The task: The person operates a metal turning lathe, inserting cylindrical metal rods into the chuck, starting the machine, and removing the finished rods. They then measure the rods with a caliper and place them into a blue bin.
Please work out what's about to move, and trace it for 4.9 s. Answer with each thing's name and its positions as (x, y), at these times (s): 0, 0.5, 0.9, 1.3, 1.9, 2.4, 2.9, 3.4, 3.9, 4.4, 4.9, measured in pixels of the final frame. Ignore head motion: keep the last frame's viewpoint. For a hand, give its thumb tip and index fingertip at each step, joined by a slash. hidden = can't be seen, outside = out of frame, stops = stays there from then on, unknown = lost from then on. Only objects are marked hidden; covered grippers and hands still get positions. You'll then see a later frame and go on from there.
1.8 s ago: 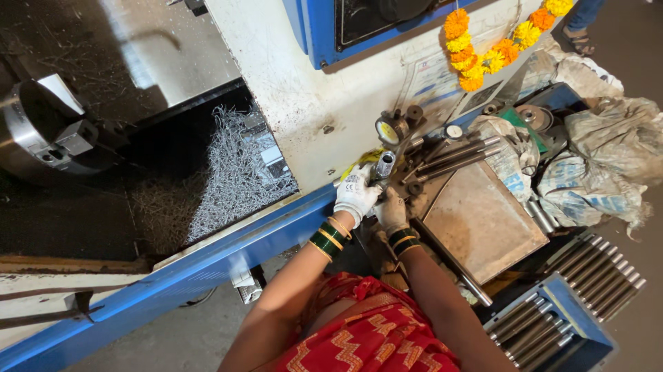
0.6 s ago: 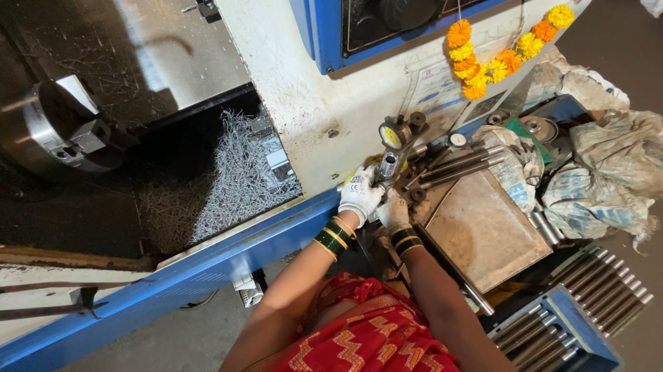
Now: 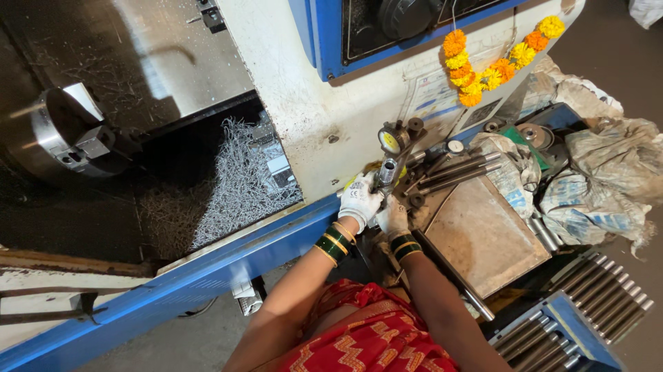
long hollow steel rod: (455, 275) (455, 275) (455, 275) (455, 275) (455, 275) (455, 275) (455, 273) (469, 260) (468, 264) (440, 280) (243, 283)
left hand: (384, 190)/(378, 173) (382, 190)/(376, 174) (381, 190)/(375, 174) (381, 192)/(374, 174) (376, 205)/(357, 177) (388, 260)/(385, 245) (400, 281)/(409, 269) (379, 278)/(387, 268) (368, 281)/(375, 272) (342, 285)/(352, 273) (257, 301)/(269, 287)
right hand: (370, 200)/(378, 186) (369, 200)/(377, 183) (370, 201)/(377, 185) (369, 199)/(376, 185) (378, 216)/(386, 199) (502, 264)/(509, 261) (445, 270)/(454, 260) (447, 261)/(459, 243) (456, 255)/(454, 249) (437, 289)/(446, 277) (252, 284)/(257, 262)

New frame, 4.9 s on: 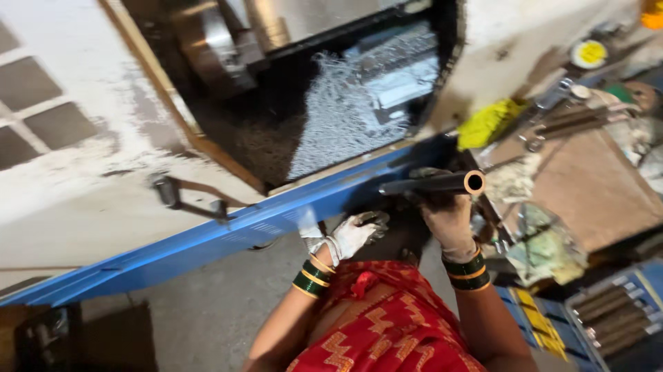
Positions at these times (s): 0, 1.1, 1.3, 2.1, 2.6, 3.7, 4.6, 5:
long hollow steel rod: (433, 185) (322, 7) (311, 12) (298, 26) (290, 29) (259, 20) (259, 22) (249, 17)
white sliding lathe door: (83, 145) (83, 145) outside outside outside outside outside outside
left hand: (376, 226)/(385, 215) (164, 234)/(170, 241) (193, 205)/(147, 222) (175, 216)/(156, 225) (180, 233)/(157, 240) (175, 231)/(179, 236) (187, 222)/(168, 233) (181, 220)/(159, 236)
right hand: (410, 197)/(421, 175) (318, 17)/(324, 13) (318, 15)/(320, 14) (295, 54)/(287, 40) (301, 54)/(315, 37) (279, 60)/(288, 21) (269, 24)/(269, 22) (270, 21)/(268, 17)

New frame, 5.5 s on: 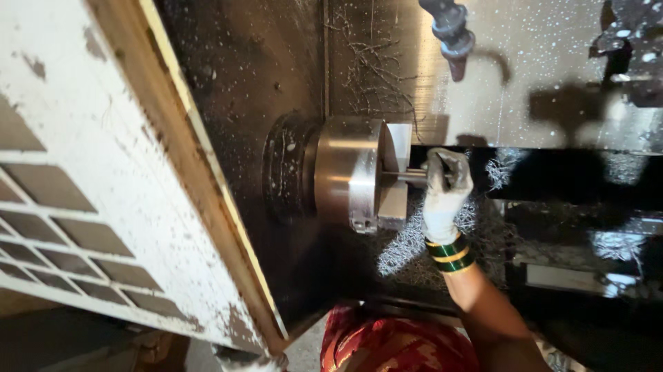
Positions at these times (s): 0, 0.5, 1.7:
long hollow steel rod: (414, 177) (415, 162) hidden
white sliding lathe door: (98, 207) (95, 179) (160, 215)
left hand: (250, 323)/(226, 322) (235, 311)/(229, 303) (334, 349)/(317, 331)
right hand: (434, 160)/(437, 155) (428, 146)/(436, 137) outside

